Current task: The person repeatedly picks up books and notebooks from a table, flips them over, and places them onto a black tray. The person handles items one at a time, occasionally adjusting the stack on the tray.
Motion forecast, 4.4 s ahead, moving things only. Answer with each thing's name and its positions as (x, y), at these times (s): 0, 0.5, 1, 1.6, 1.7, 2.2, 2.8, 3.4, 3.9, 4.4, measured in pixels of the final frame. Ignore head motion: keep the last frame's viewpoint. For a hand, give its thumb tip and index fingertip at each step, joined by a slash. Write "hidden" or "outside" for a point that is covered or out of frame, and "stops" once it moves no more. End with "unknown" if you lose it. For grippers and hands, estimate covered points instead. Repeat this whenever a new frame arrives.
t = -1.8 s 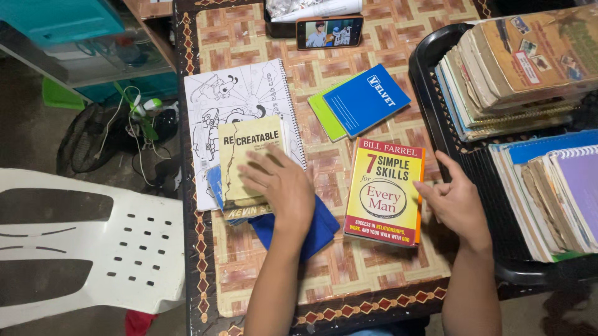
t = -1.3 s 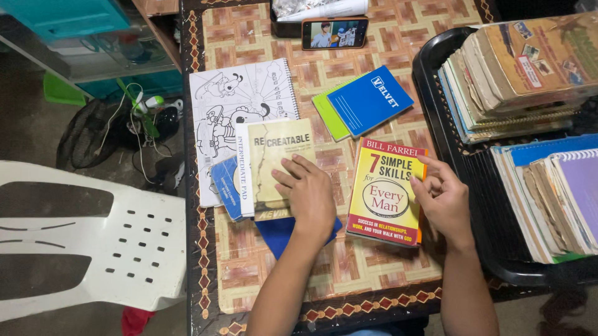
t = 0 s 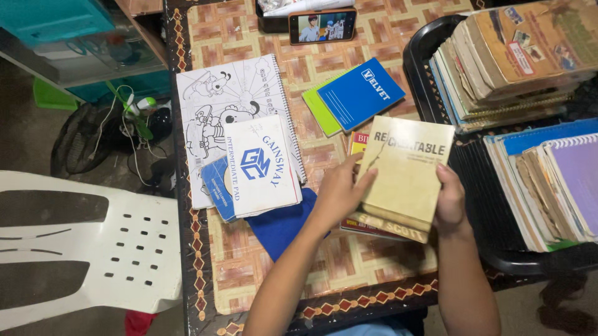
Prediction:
pale yellow Recreatable book: (404, 175) (383, 182) (380, 183) (380, 184) (380, 184) (380, 184) (380, 184) hidden hidden hidden
white Gainsway intermediate pad: (262, 165) (262, 165) (262, 165) (257, 168) (257, 166) (283, 160) (418, 181) (382, 186) stops
left hand: (375, 172)/(366, 160) (359, 180)/(346, 169) (361, 183)/(347, 176) (305, 154)/(279, 132) (302, 166)/(263, 142) (312, 177)/(293, 140) (390, 180)/(388, 172) (356, 166)/(350, 154) (356, 168)/(348, 164) (357, 168)/(347, 162)
right hand: (438, 166)/(416, 154) (408, 172)/(416, 156) (406, 170)/(415, 154) (415, 163)/(422, 153) (416, 162)/(422, 153) (422, 161)/(423, 153) (444, 169)/(432, 158) (411, 169)/(421, 150) (407, 171)/(419, 150) (414, 165)/(423, 149)

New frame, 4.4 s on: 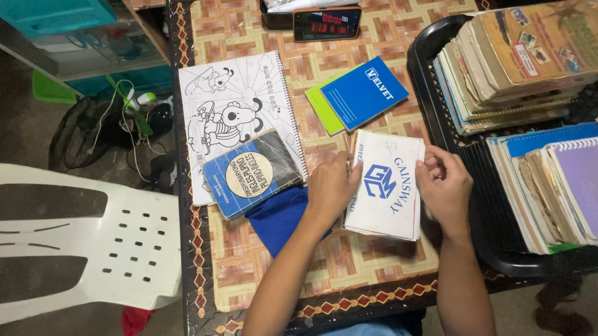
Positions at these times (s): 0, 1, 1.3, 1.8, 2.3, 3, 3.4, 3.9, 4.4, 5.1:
yellow and red 7 Simple Skills book: hidden hidden hidden hidden hidden (410, 167) (406, 169) (413, 172) (407, 136) hidden
white Gainsway intermediate pad: (385, 185) (384, 185) (386, 186) (385, 193) (393, 197) (408, 185) (405, 189) (413, 194) (413, 174) (395, 175)
left hand: (361, 166)/(350, 160) (360, 155)/(346, 152) (355, 152)/(349, 154) (366, 163)/(363, 164) (381, 166)/(363, 153) (380, 194)/(369, 142) (385, 198)/(370, 147) (382, 197)/(373, 151) (391, 189)/(367, 148) (383, 178)/(379, 178)
right hand: (419, 164)/(428, 148) (435, 157)/(432, 148) (434, 160)/(425, 152) (406, 168)/(415, 149) (411, 170)/(435, 141) (423, 191)/(461, 132) (398, 189)/(436, 141) (428, 177)/(413, 154) (409, 179)/(417, 155) (410, 178)/(410, 155)

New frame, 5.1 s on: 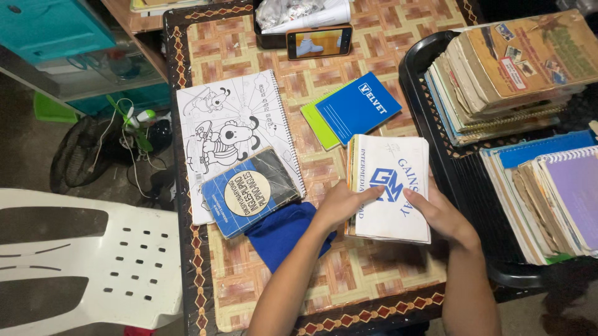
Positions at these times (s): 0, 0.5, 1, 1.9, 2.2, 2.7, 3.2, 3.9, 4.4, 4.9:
white Gainsway intermediate pad: (392, 189) (391, 193) (374, 195) (378, 196) (378, 197) (376, 198) (383, 200) stops
blue Velvet notebook: (359, 107) (359, 107) (359, 107) (359, 107) (359, 107) (359, 107) (370, 108) (310, 62) (443, 160) (380, 197)
left hand: (380, 192)/(377, 191) (374, 203)/(366, 209) (361, 204)/(353, 203) (358, 196)/(354, 204) (359, 197)/(355, 202) (360, 198)/(351, 199) (347, 108)/(328, 91) (294, 87)/(272, 87) (405, 187)/(387, 179) (348, 207)/(325, 220)
right hand: (407, 191)/(407, 168) (403, 195)/(395, 185) (394, 193)/(384, 185) (395, 199)/(392, 189) (394, 200)/(392, 187) (427, 178)/(417, 174) (421, 164)/(420, 159) (421, 165)/(422, 159) (452, 180)/(457, 156) (400, 197)/(406, 162)

